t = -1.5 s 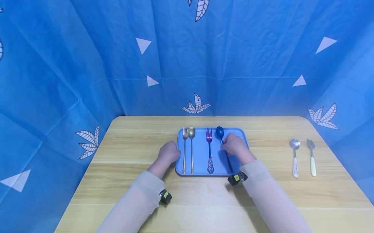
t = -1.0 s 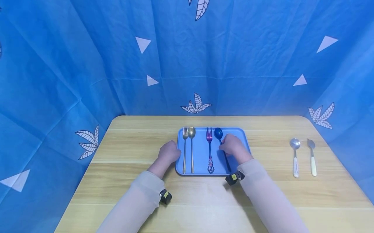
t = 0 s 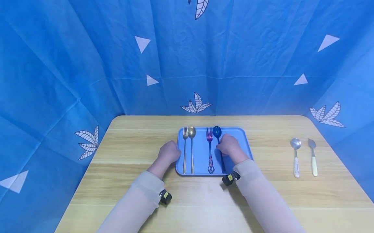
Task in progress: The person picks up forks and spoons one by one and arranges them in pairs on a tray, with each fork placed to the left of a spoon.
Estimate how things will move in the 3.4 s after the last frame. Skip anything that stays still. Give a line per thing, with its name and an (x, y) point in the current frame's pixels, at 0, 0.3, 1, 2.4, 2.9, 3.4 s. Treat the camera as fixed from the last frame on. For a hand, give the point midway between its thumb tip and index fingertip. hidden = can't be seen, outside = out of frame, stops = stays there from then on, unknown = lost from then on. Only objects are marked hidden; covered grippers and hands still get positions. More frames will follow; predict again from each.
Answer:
right hand: (217, 148) (216, 148) (216, 148) (220, 146) (231, 145) (243, 144)

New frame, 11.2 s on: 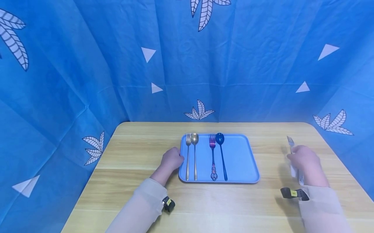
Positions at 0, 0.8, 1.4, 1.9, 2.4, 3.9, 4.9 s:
white-handled fork: (292, 156) (277, 156) (268, 154) (261, 154) (253, 154) (240, 158) (238, 159)
right hand: (291, 154) (276, 153) (267, 151) (259, 151) (251, 151) (238, 156) (236, 158)

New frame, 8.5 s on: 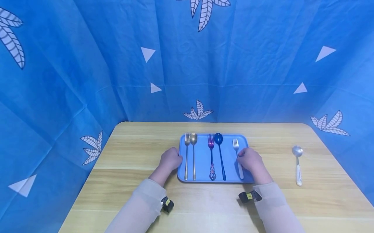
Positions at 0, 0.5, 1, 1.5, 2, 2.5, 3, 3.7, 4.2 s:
right hand: (238, 159) (238, 159) (237, 159) (238, 159) (237, 159) (244, 156) (255, 152) (278, 151) (290, 152)

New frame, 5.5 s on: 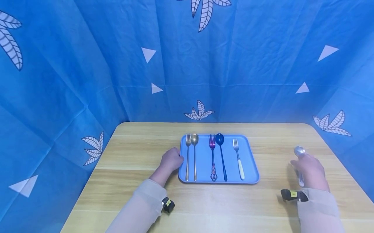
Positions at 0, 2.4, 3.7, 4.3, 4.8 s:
white-handled spoon: (300, 166) (291, 165) (276, 160) (268, 158) (260, 158)
right hand: (295, 162) (289, 167) (274, 159) (266, 157) (258, 157)

